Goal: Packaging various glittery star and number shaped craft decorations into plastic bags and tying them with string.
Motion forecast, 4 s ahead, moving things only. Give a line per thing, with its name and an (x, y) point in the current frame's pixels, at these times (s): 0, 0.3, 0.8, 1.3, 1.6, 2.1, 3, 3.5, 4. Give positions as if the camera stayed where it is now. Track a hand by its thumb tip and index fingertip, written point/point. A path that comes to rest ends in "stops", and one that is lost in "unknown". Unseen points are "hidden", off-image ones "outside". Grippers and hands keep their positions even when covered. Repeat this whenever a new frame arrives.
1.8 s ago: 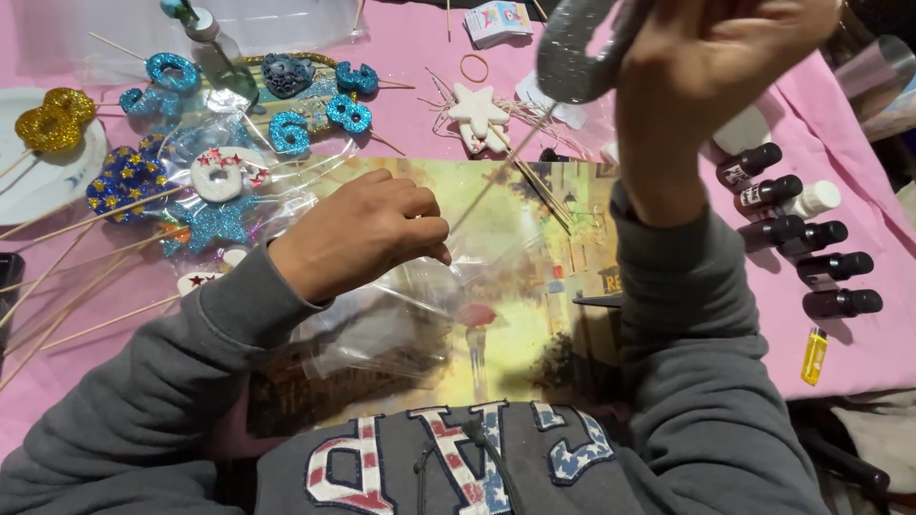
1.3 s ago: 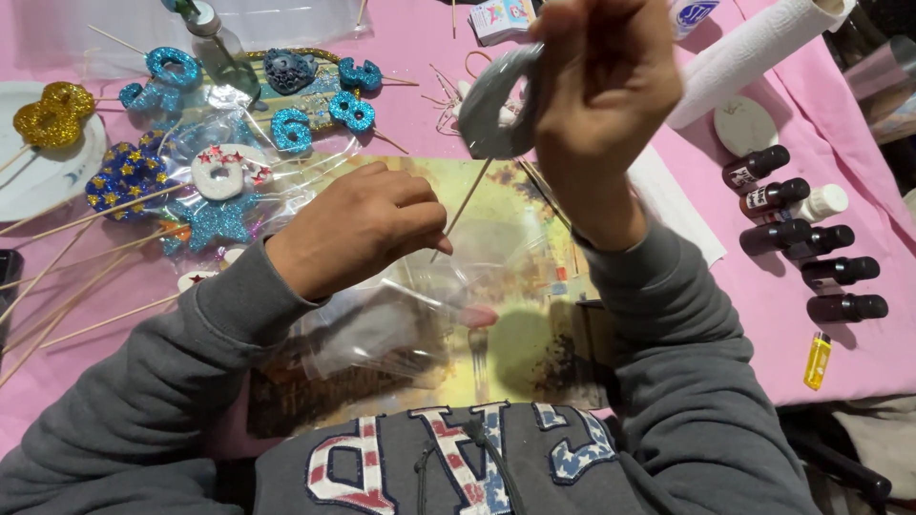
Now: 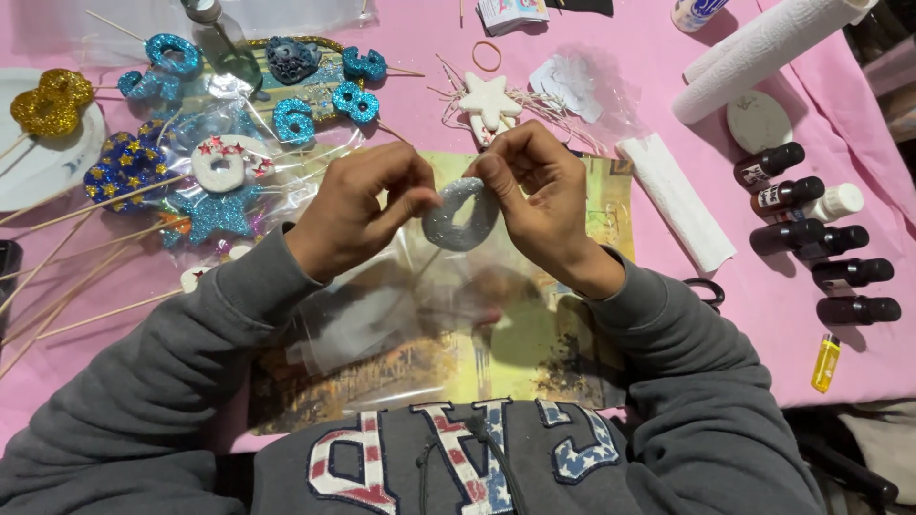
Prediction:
silver glitter number zero on a stick: (461, 215) (412, 238) (369, 310) (472, 190) (513, 149) (502, 192) (197, 208) (212, 230) (220, 243)
clear plastic bag: (401, 303) (383, 295) (378, 301) (454, 208) (496, 162) (493, 200) (226, 202) (244, 221) (257, 228)
left hand: (439, 189)/(428, 195) (417, 153)/(412, 171) (453, 188)/(438, 195) (424, 236)/(437, 201) (419, 221)/(431, 218) (421, 248)/(440, 237) (88, 251)/(100, 231) (186, 241)/(136, 167) (241, 370)/(200, 224)
right hand: (480, 157)/(484, 163) (446, 219)/(439, 206) (429, 295)/(430, 292) (539, 142)/(530, 141) (626, 76)/(638, 72) (609, 111)/(631, 106) (497, 242)/(508, 204) (493, 236)/(500, 178) (495, 223)/(497, 179)

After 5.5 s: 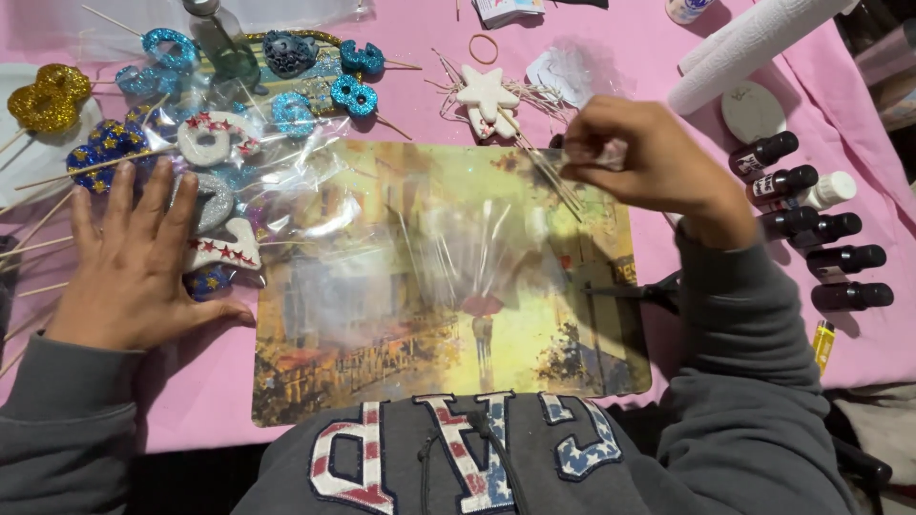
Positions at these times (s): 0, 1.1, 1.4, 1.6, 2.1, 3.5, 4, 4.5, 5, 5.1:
silver glitter number zero on a stick: (209, 203) (200, 220) stops
clear plastic bag: (272, 203) (231, 211) hidden hidden hidden hidden hidden hidden hidden hidden
clear plastic bag: (479, 229) (517, 165) (500, 126) (492, 129) (419, 180) (435, 248) (430, 284) (409, 296) (395, 307) (396, 318)
left hand: (243, 324)/(190, 175) (419, 229)/(422, 213) (362, 134)/(356, 106) (361, 131)/(355, 118) (334, 96)/(309, 78) (446, 193)/(432, 191) (447, 266)/(408, 264) (434, 238)/(413, 247) (440, 264)/(419, 269) (439, 270)/(421, 278)
right hand: (565, 175)/(583, 156) (638, 78)/(642, 65) (660, 57)/(672, 38) (647, 53)/(655, 57) (606, 270)/(578, 250) (445, 208)/(453, 204) (446, 245)/(458, 252) (461, 283)/(481, 285) (469, 308)/(447, 288) (468, 321)/(460, 304)

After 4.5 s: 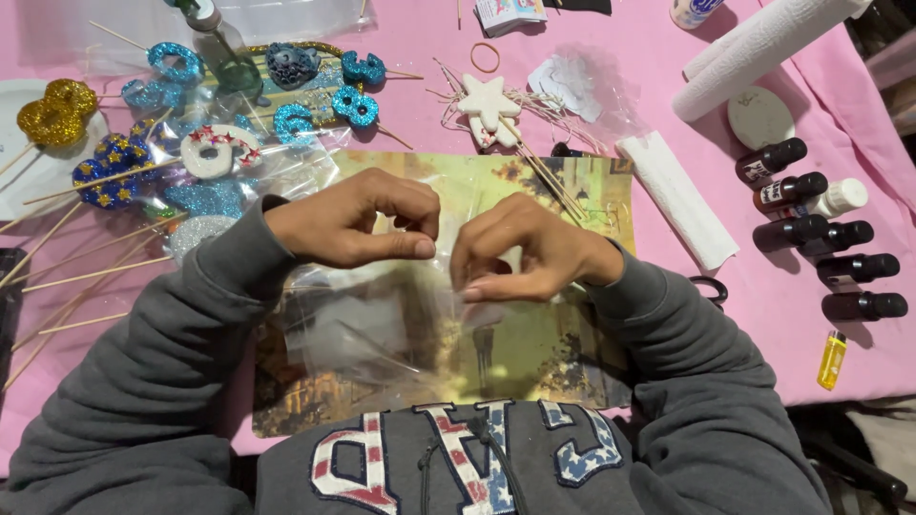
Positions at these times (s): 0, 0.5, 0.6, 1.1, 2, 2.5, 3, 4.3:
white glitter star on a stick: (488, 102) (488, 102) (488, 102) (488, 102) (489, 100) (511, 90) (656, 17) (486, 130)
clear plastic bag: (408, 308) (395, 318) (395, 329) (380, 319) (385, 295) (378, 295) (380, 291) (387, 287)
left hand: (433, 249)/(412, 258) (439, 275)/(418, 280) (438, 281)/(420, 289) (447, 256)/(431, 265) (443, 242)/(428, 239) (442, 235)/(425, 234) (445, 235)/(430, 228) (444, 217)/(429, 213)
right hand: (460, 294)/(481, 296) (469, 318)/(448, 297) (468, 332)/(461, 314) (473, 343)/(415, 313) (465, 87)/(472, 75) (490, 59)/(488, 54) outside (519, 90)/(517, 80)

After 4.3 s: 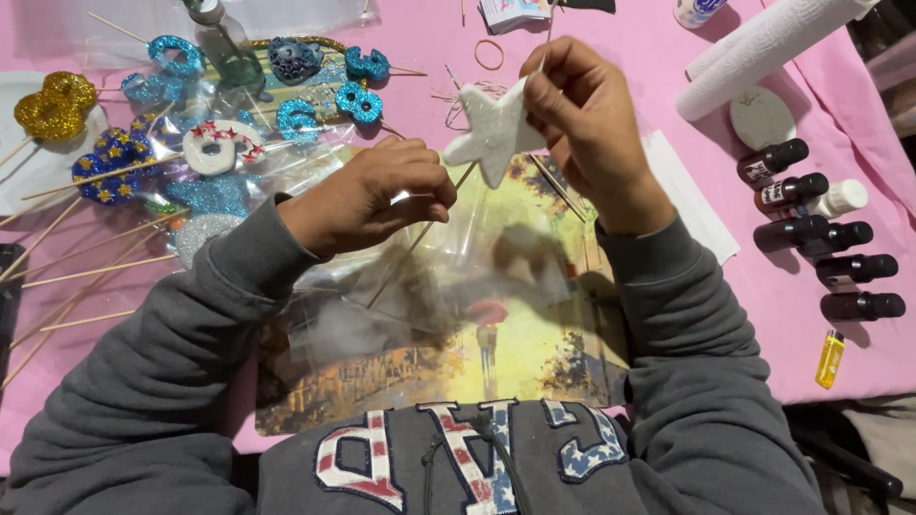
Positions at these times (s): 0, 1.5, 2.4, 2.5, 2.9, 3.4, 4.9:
white glitter star on a stick: (495, 129) (461, 183) (455, 202) (451, 208) (449, 206) (437, 192) (425, 184)
clear plastic bag: (394, 286) (391, 285) (403, 288) (404, 292) (428, 291) (403, 277) (413, 291)
left hand: (451, 216)/(436, 212) (443, 200)/(438, 191) (430, 190)/(436, 189) (432, 192)/(438, 193) (433, 185)/(447, 182) (438, 157)/(433, 155) (430, 135)/(419, 139)
right hand: (530, 90)/(527, 79) (480, 159)/(485, 138) (477, 167)/(474, 150) (470, 173)/(468, 159) (452, 159)/(447, 143) (469, 150)/(476, 128) (466, 200)/(467, 199)

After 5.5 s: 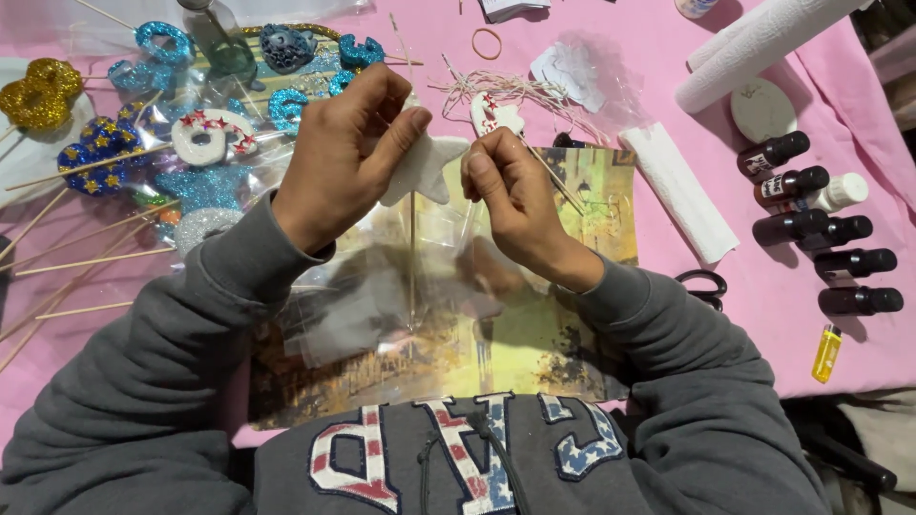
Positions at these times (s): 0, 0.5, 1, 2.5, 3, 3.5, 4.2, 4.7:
white glitter star on a stick: (421, 163) (423, 164) (430, 194) (464, 199) (488, 202) (459, 163) (462, 179) (472, 156)
clear plastic bag: (422, 279) (423, 273) (421, 262) (443, 229) (468, 227) (460, 171) (458, 187) (456, 168)
left hand: (427, 113)/(408, 115) (425, 118)/(404, 124) (434, 146)/(427, 143) (549, 46)/(532, 52) (533, 96)/(520, 16) (419, 191)/(421, 171) (425, 181)/(429, 155) (330, 232)/(346, 205)
right hand: (471, 162)/(470, 170) (476, 162)/(474, 170) (480, 150)/(478, 162) (507, 156)/(496, 154) (509, 155)/(542, 142) (588, 110)/(601, 105) (514, 162)/(515, 161) (561, 123)/(557, 106)

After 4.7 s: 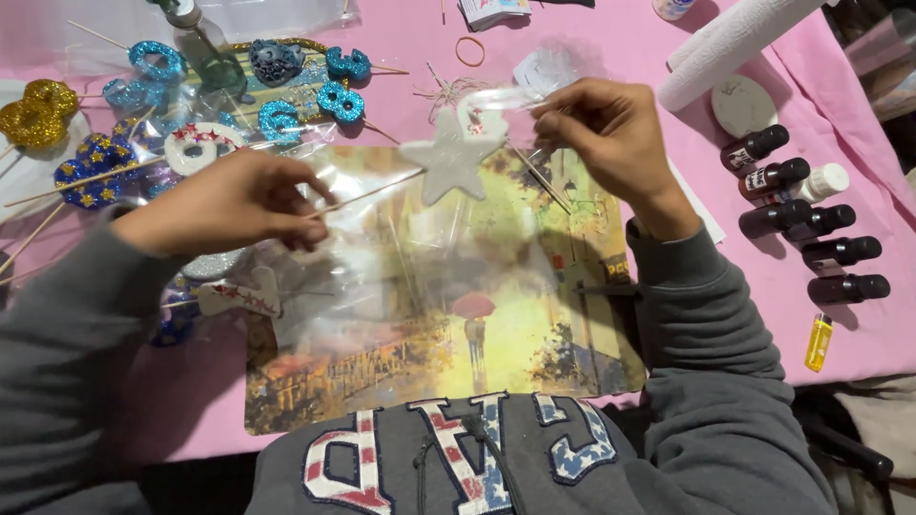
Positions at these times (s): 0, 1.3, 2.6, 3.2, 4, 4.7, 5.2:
white glitter star on a stick: (452, 157) (237, 158) (293, 188) stops
clear plastic bag: (437, 169) (260, 157) (305, 181) (305, 181) (305, 181) hidden hidden
clear plastic bag: hidden (401, 240) (433, 252) (467, 250) (507, 182) (502, 141) (486, 142)
left hand: (319, 237)/(336, 210) (10, 232)/(34, 219) (413, 254)/(413, 248) (495, 333)/(511, 272) (403, 227)/(410, 216) (355, 163)/(350, 136) (331, 144)/(334, 125)
right hand: (541, 123)/(536, 108) (508, 259)/(505, 195) (460, 247)/(471, 225) (481, 341)/(477, 336) (605, 88)/(622, 78) (641, 54)/(650, 49) (614, 85)/(618, 69)

